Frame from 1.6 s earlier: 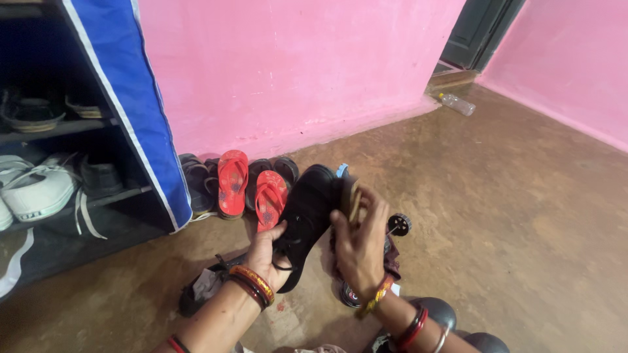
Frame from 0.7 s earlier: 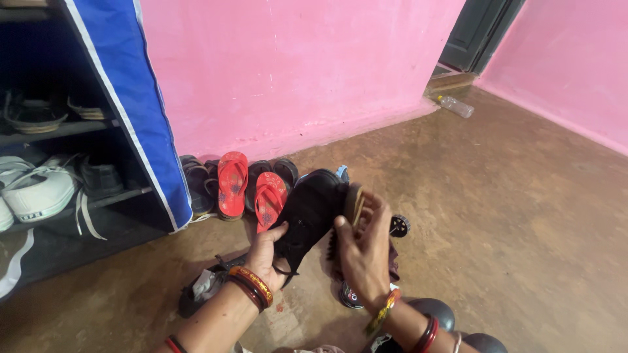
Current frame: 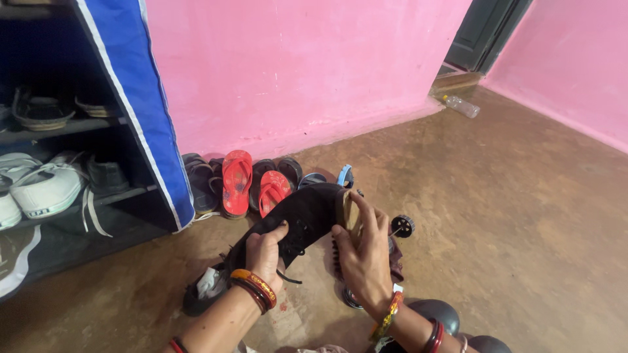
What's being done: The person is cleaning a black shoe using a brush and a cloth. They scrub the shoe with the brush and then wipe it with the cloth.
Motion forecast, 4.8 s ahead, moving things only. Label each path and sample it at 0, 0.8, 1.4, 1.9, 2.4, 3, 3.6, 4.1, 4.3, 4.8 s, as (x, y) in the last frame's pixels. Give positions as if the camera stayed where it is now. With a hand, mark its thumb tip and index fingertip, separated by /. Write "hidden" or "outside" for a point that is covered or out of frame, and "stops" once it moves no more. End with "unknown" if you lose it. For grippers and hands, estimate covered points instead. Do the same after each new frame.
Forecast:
black lace-up shoe: (289, 225) (283, 231) (288, 223) (281, 224) (310, 238) (320, 252) (300, 257) (295, 269) (304, 277) (303, 295)
wooden shoe brush: (346, 227) (345, 219) (369, 212) (352, 222) (333, 267) (335, 273) (330, 255) (324, 277) (351, 263) (353, 269)
left hand: (285, 223)/(288, 217) (308, 231)/(303, 229) (311, 236)/(309, 226) (306, 239)/(299, 245) (295, 223)/(309, 224) (313, 232)/(322, 235) (295, 245)/(294, 244) (288, 255)/(293, 251) (291, 273)/(295, 267) (283, 286)/(298, 289)
right hand: (344, 221)/(359, 190) (339, 219)/(346, 186) (363, 203)/(369, 181) (347, 217)/(358, 190) (312, 258)/(344, 219) (322, 260)/(340, 216) (311, 241)/(329, 213) (302, 253)/(320, 223) (341, 231)/(350, 232) (340, 261)/(351, 244)

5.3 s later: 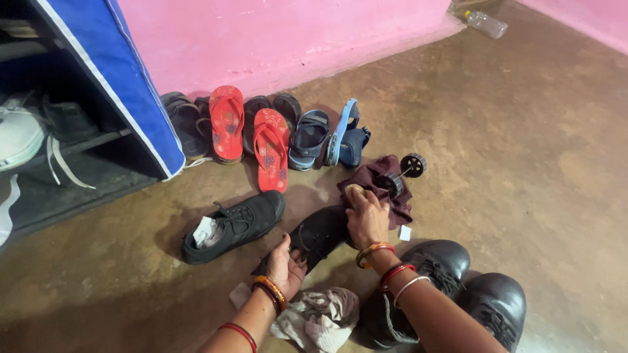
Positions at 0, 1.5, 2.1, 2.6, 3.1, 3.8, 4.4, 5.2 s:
wooden shoe brush: (360, 215) (347, 225) (344, 244) (351, 244) (347, 237) (340, 238) (336, 236) (349, 240)
left hand: (285, 234)/(302, 235) (282, 236)/(300, 237) (287, 233)/(302, 239) (309, 244)/(309, 242) (316, 244)/(304, 241) (315, 249)/(304, 242) (313, 245)/(310, 240) (318, 240)/(310, 243)
right hand: (346, 215)/(347, 192) (340, 238)/(331, 197) (338, 248)/(326, 227) (334, 255)/(325, 241) (333, 248)/(332, 229) (336, 247)/(324, 233) (318, 241)/(315, 231) (326, 249)/(320, 240)

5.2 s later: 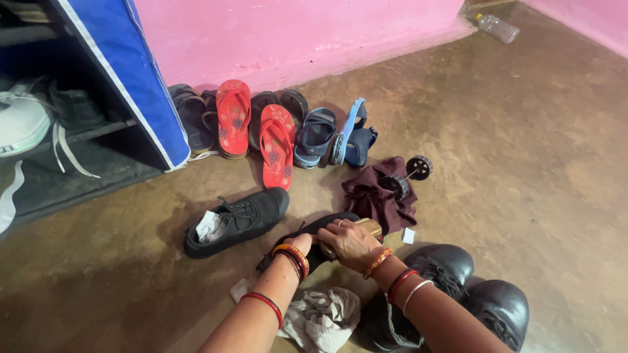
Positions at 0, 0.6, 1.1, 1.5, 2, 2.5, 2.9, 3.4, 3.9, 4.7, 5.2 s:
black lace-up shoe: (311, 243) (300, 232) (293, 227) (294, 235) (291, 241) (288, 246) (285, 244) (285, 243) (292, 244) stops
wooden shoe brush: (351, 238) (372, 242) (355, 224) (350, 214) (340, 221) (308, 237) (305, 232) (320, 227) (340, 215) (340, 219) (353, 219)
left hand: (321, 237)/(312, 241) (306, 223)/(290, 243) (303, 232)/(286, 226) (310, 243)/(299, 236) (310, 249)/(304, 236) (308, 247)/(306, 243) (309, 249)/(309, 244) (305, 253)/(304, 243) (306, 257)/(308, 254) (308, 253)/(310, 254) (311, 259)/(303, 261)
right hand: (328, 246)/(322, 237) (360, 217)/(373, 213) (354, 202)/(349, 207) (343, 204)/(355, 183) (326, 221)/(328, 197) (303, 237)/(297, 207) (301, 238)/(288, 211) (305, 234)/(297, 209) (324, 214)/(323, 192) (324, 219)/(321, 198) (337, 211)/(340, 197)

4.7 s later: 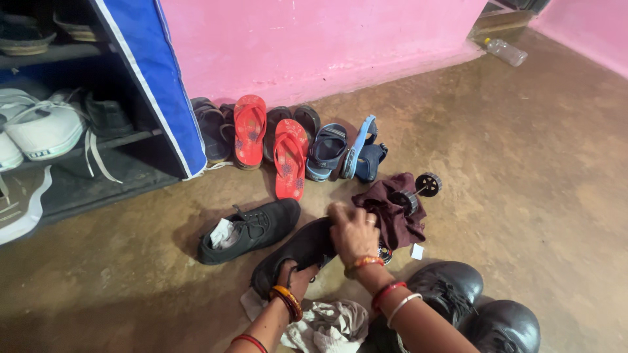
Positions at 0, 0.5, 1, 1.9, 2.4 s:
black lace-up shoe: (298, 254) (299, 256) (293, 250) (292, 249) (225, 171)
wooden shoe brush: (347, 231) (361, 232) (336, 236) (335, 234) (300, 238)
left hand: (314, 264)/(316, 266) (317, 270)/(309, 272) (311, 259)/(303, 258) (293, 259)/(284, 252) (231, 186)/(229, 179)
right hand: (332, 230)/(330, 210) (345, 223)/(348, 209) (324, 236)/(324, 207) (325, 225)/(333, 204) (279, 223)/(297, 217)

